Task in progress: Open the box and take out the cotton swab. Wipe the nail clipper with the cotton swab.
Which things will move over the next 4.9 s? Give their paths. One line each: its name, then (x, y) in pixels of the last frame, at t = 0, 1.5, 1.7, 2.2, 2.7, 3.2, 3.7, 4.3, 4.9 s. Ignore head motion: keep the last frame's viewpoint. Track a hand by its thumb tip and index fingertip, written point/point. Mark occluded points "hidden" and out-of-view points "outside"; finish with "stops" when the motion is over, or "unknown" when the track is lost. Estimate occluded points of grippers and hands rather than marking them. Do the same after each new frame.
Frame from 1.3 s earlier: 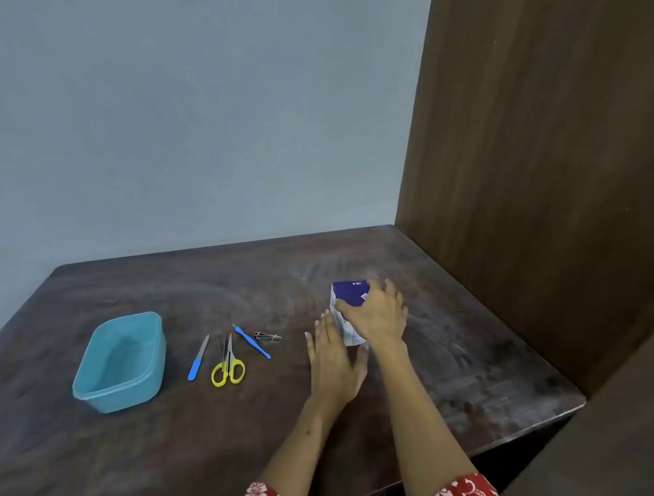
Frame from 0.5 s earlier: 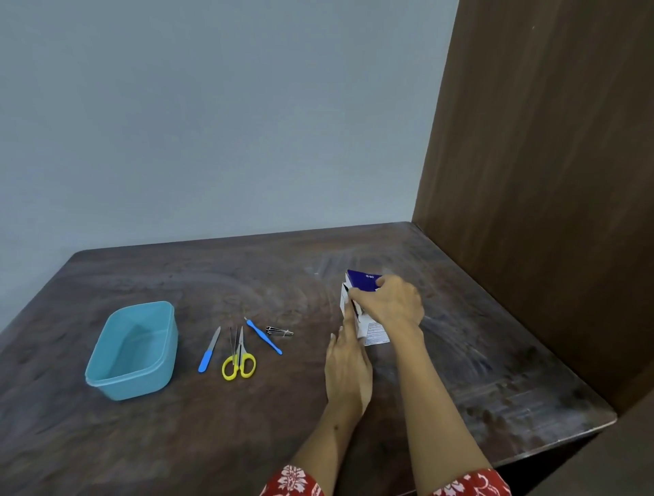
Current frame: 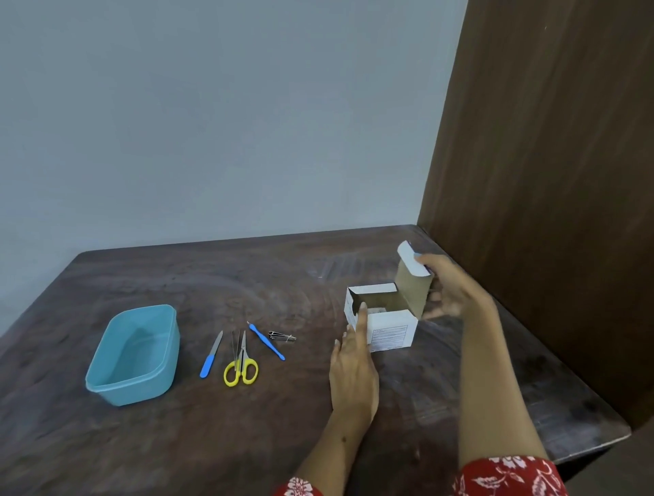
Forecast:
white cotton swab pad: hidden hidden hidden hidden (381, 289) (490, 292) (387, 287) (365, 311) (317, 316)
left hand: (358, 346)/(357, 303) (382, 356)/(372, 321) (389, 375)/(374, 327) (382, 368)/(366, 321) (383, 367)/(367, 320) (379, 356)/(367, 315) (384, 351)/(360, 309) (391, 353)/(366, 313) (297, 322)/(307, 314)
right hand: (413, 260)/(408, 273) (379, 302)/(377, 298) (375, 310)/(373, 306) (383, 302)/(369, 302) (392, 290)/(374, 286) (485, 291)/(493, 292) (389, 294)/(383, 286) (366, 314)/(363, 310) (308, 322)/(317, 324)

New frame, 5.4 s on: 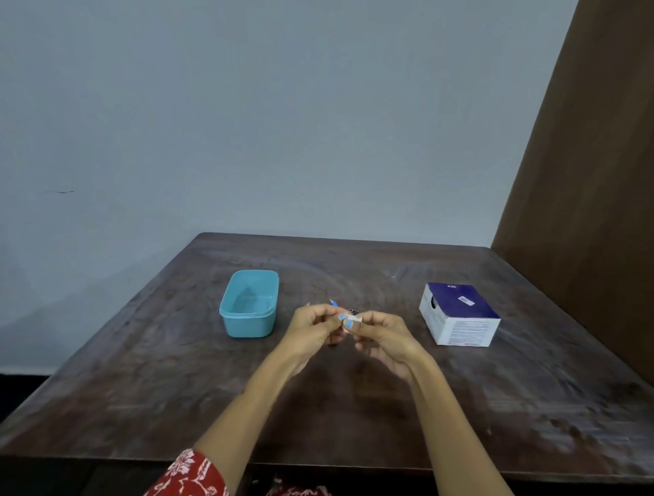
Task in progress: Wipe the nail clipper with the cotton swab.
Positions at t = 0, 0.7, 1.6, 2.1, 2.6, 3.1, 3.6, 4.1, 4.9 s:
white cotton swab pad: (349, 320) (367, 298) (342, 294) (339, 298) (329, 301) (331, 302) (336, 297) (333, 302) (332, 301)
metal nail clipper: (353, 311) (353, 311) (335, 294) (328, 296) (328, 295) (331, 295) stops
left hand: (344, 320)/(350, 318) (328, 300)/(329, 287) (330, 300)/(330, 288) (327, 300)/(327, 296) (323, 309)/(324, 288) (328, 309)/(330, 287) (327, 316)/(333, 289) stops
right hand: (344, 327)/(349, 328) (372, 306)/(363, 297) (338, 299)/(335, 292) (344, 304)/(339, 292) (335, 305)/(340, 289) (328, 303)/(333, 300) stops

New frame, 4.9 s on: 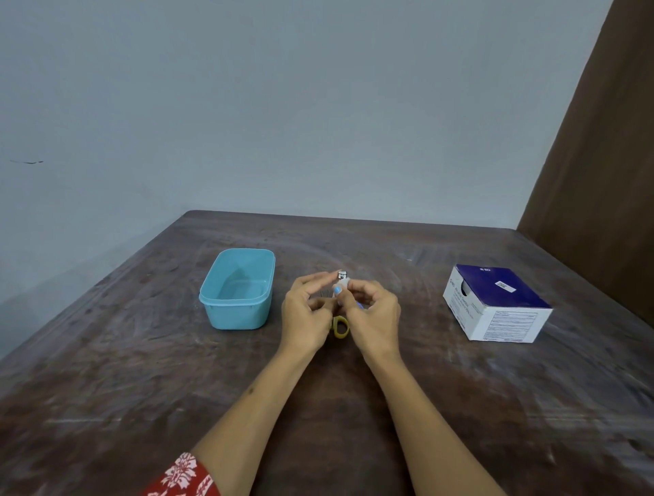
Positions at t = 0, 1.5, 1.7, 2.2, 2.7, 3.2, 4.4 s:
metal nail clipper: (341, 279) (336, 290) (336, 291) (337, 292) (337, 289) (337, 289) (336, 279)
left hand: (332, 302)/(340, 270) (330, 282)/(330, 272) (330, 283)/(331, 272) (331, 284)/(333, 274) (328, 284)/(331, 272) (332, 280)/(331, 268) (334, 292)/(335, 278)
right hand: (337, 286)/(339, 282) (338, 298)/(337, 297) (337, 296)/(337, 295) (338, 297)/(338, 298) (339, 299)/(338, 299) (340, 294)/(338, 295) (342, 288)/(339, 273)

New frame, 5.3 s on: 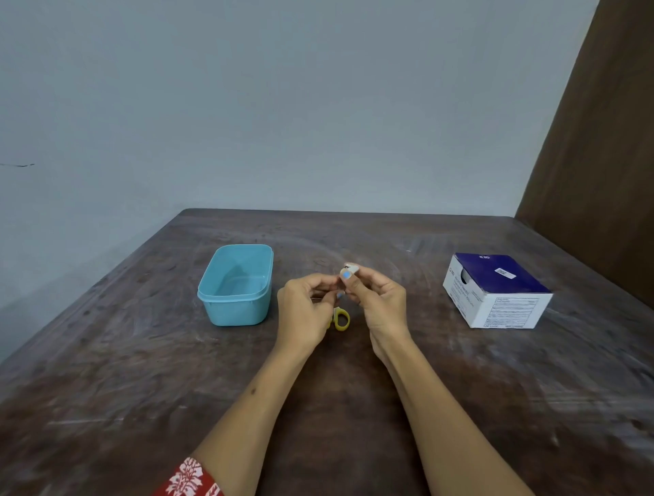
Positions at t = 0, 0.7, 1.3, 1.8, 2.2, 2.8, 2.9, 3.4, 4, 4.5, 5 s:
metal nail clipper: (342, 282) (346, 282) (346, 281) (348, 280) (348, 280) (344, 273) (338, 269) (334, 271) (341, 272) stops
left hand: (335, 293)/(342, 279) (337, 295)/(343, 278) (337, 297)/(342, 279) (338, 297)/(343, 278) (340, 295)/(343, 278) (340, 291)/(337, 273) (337, 289)/(335, 273) (335, 288)/(331, 272) (341, 290)/(335, 273) stops
right hand: (343, 274)/(345, 265) (349, 272)/(349, 266) (349, 276)/(352, 265) (352, 275)/(353, 264) (351, 275)/(351, 265) (352, 275)/(354, 262) (343, 279)/(347, 270) (354, 279)/(355, 259) (354, 282)/(355, 269) (357, 276)/(350, 269) (351, 272)/(349, 269)

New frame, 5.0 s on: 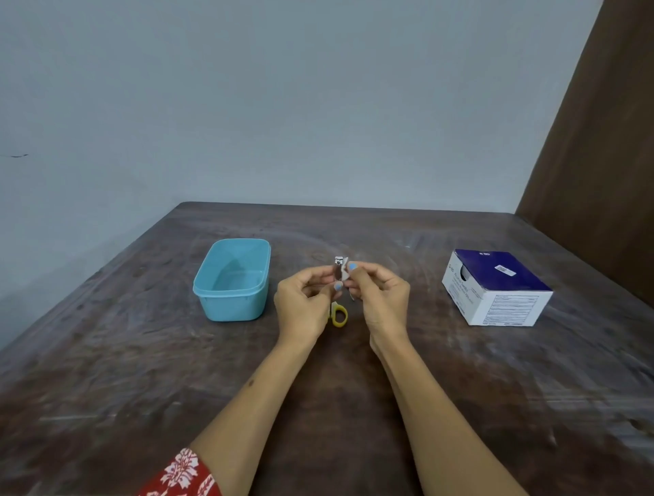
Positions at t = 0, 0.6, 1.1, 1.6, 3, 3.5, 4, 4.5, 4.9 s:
white cotton swab pad: (345, 269) (339, 272) (336, 270) (334, 274) (332, 271) (334, 272) stops
left hand: (339, 286)/(337, 267) (335, 288)/(338, 267) (334, 268)/(330, 261) (329, 272)/(330, 266) (329, 267)/(327, 261) (330, 270)/(328, 262) (330, 269)/(327, 263) (337, 271)/(329, 261) (336, 271)/(329, 259)
right hand: (349, 268)/(348, 265) (340, 278)/(344, 266) (334, 279)/(337, 270) (330, 284)/(330, 278) (335, 286)/(335, 283) stops

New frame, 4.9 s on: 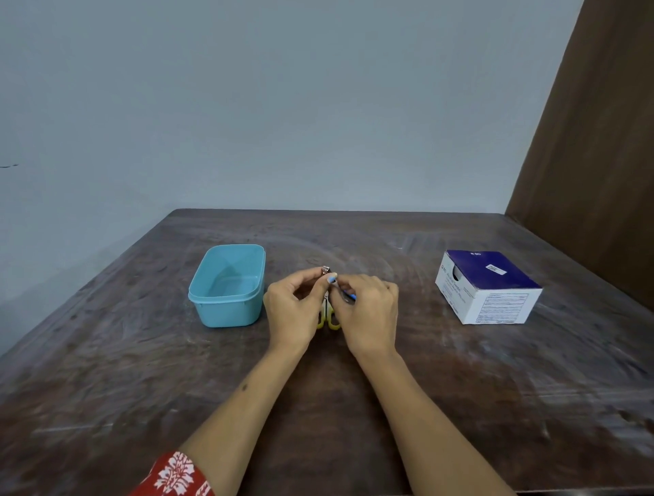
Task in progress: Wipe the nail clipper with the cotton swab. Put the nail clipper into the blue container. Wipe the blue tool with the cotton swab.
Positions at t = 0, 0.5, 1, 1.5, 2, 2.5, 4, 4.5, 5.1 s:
white cotton swab pad: (332, 277) (334, 279) (341, 284) (349, 278) (368, 270) (393, 272) (346, 277) (332, 272) (335, 267)
metal nail clipper: (327, 272) (327, 272) (318, 261) hidden hidden hidden (249, 287) stops
slim blue cuticle tool: (348, 295) (348, 295) (348, 295) (348, 295) (348, 295) hidden (321, 268) (316, 267) (331, 273)
left hand: (330, 274)/(324, 263) (331, 276)/(324, 265) (323, 268)/(315, 251) (247, 272)/(242, 256) (248, 244)/(250, 238) (356, 291)/(351, 280) (331, 300)/(331, 281) (325, 296)/(328, 276) (331, 304)/(337, 287)
right hand: (332, 288)/(332, 289) (333, 291)/(332, 293) (340, 290)/(337, 287) (351, 281)/(351, 272) (371, 271)/(372, 264) (395, 270)/(397, 266) (351, 278)/(351, 266) (343, 279)/(353, 254) (342, 269)/(348, 261)

